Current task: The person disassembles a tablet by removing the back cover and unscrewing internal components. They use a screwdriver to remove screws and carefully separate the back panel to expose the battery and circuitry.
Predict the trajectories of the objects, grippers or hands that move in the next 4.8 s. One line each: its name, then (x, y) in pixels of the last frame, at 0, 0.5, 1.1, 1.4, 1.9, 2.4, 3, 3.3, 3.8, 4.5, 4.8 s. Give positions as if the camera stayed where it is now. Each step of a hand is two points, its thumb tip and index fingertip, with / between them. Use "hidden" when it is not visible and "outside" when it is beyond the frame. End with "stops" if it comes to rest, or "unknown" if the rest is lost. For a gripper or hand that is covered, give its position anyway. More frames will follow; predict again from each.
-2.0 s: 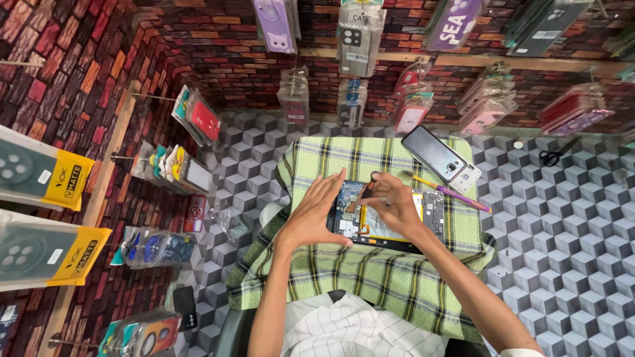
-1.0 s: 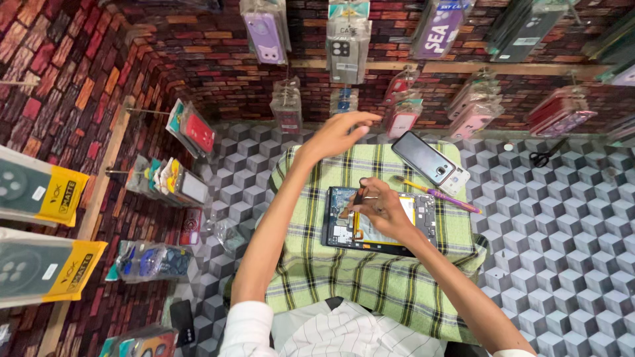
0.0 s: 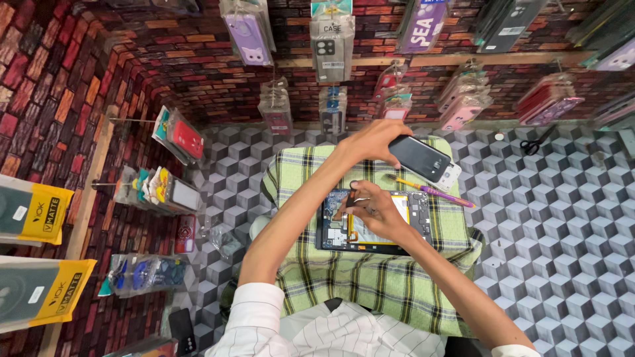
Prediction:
dark grey phone back cover: (420, 158) (337, 149) (332, 175) (329, 169) stops
left hand: (407, 170)/(424, 128) (317, 158)/(321, 141) (323, 192)/(320, 167) (319, 183)/(321, 165) (330, 205)/(336, 174) (347, 252)/(340, 191) (349, 257)/(336, 189) stops
right hand: (346, 208)/(347, 182) (350, 209)/(351, 183) (352, 210)/(355, 183) (350, 213)/(355, 181) (350, 212)/(359, 182) (352, 207)/(359, 179) (356, 209)/(360, 179) (354, 211)/(357, 182) (352, 215)/(358, 185) (353, 212)/(359, 181) (359, 209)/(364, 181)

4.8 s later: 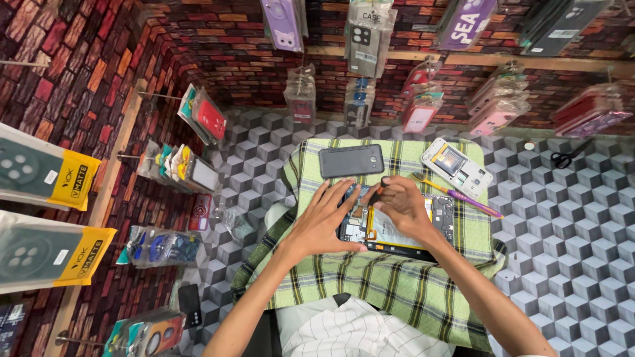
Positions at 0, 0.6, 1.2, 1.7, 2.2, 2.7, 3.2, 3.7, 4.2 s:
right hand: (376, 206)/(385, 179) (376, 209)/(383, 182) (373, 208)/(374, 188) (371, 210)/(370, 193) (367, 206)/(377, 180) (368, 207)/(377, 181) (367, 221)/(376, 192) (365, 211)/(378, 189) (374, 206)/(385, 180)

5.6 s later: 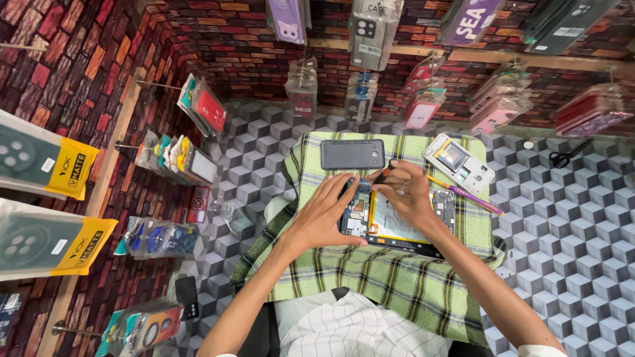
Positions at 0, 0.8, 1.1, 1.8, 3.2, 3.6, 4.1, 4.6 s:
small black and orange screwdriver: (382, 177) (380, 179) (374, 182) (369, 186) (374, 179) (375, 178) (372, 182) (373, 177)
left hand: (364, 248)/(355, 178) (364, 248)/(355, 178) (362, 248)/(348, 177) (360, 248)/(341, 178) stops
right hand: (376, 187)/(393, 162) (375, 189)/(390, 164) (371, 191)/(382, 164) (368, 193)/(369, 170) (365, 192)/(379, 159) (367, 198)/(380, 164) (362, 194)/(374, 165) (368, 190)/(376, 160)

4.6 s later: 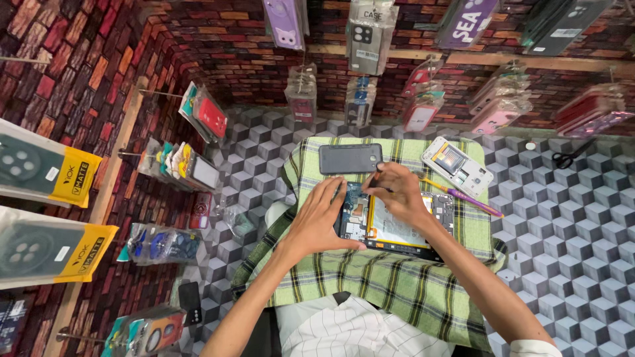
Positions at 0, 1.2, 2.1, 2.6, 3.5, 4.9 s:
small black and orange screwdriver: (373, 180) (375, 184) (374, 168) (364, 166) (361, 169) (358, 169)
right hand: (369, 194)/(376, 164) (372, 195)/(377, 170) (370, 180)/(381, 146) (361, 174)/(371, 144) (358, 178)/(365, 151) (351, 181)/(358, 149)

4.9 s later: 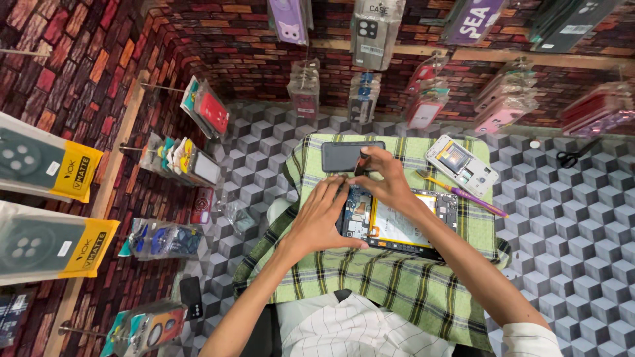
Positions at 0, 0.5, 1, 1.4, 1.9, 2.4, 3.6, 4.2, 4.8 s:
small black and orange screwdriver: (360, 167) (359, 167) (360, 166) (359, 168) (360, 167) (363, 165) (376, 152) (377, 152) (395, 144)
left hand: (363, 249)/(345, 181) (363, 249)/(344, 180) (363, 249)/(346, 182) (363, 248)/(345, 182) (363, 249)/(346, 180) (363, 248)/(344, 181) (348, 182)/(349, 180) (343, 182)/(348, 177) (356, 158)/(355, 152)
right hand: (353, 178)/(361, 146) (356, 176)/(361, 146) (357, 180)/(363, 149) (354, 184)/(363, 149) (352, 177)/(362, 146) (358, 176)/(365, 143) (365, 160)/(389, 126) (365, 160)/(390, 124) (381, 153)/(410, 118)

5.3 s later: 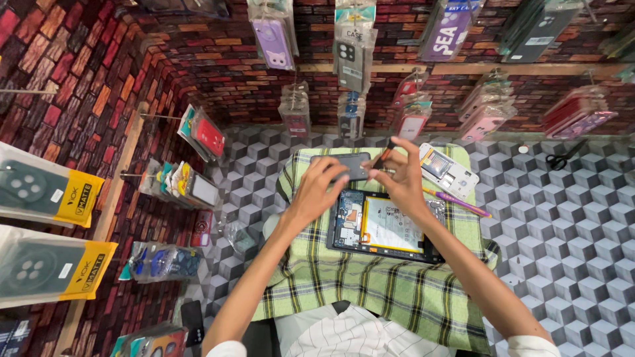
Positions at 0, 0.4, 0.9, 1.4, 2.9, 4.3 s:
small black and orange screwdriver: (382, 160) (383, 182) (389, 188) (381, 194) (373, 197) (370, 201)
opened tablet with exposed battery: (386, 226) (391, 226) (398, 233) stops
left hand: (347, 181)/(345, 171) (361, 261)/(347, 191) (359, 268)/(357, 194) (361, 269)/(356, 196) (364, 266)/(351, 193) (360, 267)/(349, 189)
right hand: (370, 172)/(391, 138) (379, 192)/(393, 163) (383, 199)/(400, 169) (378, 204)/(390, 176) (367, 215)/(373, 179) (364, 215)/(370, 185)

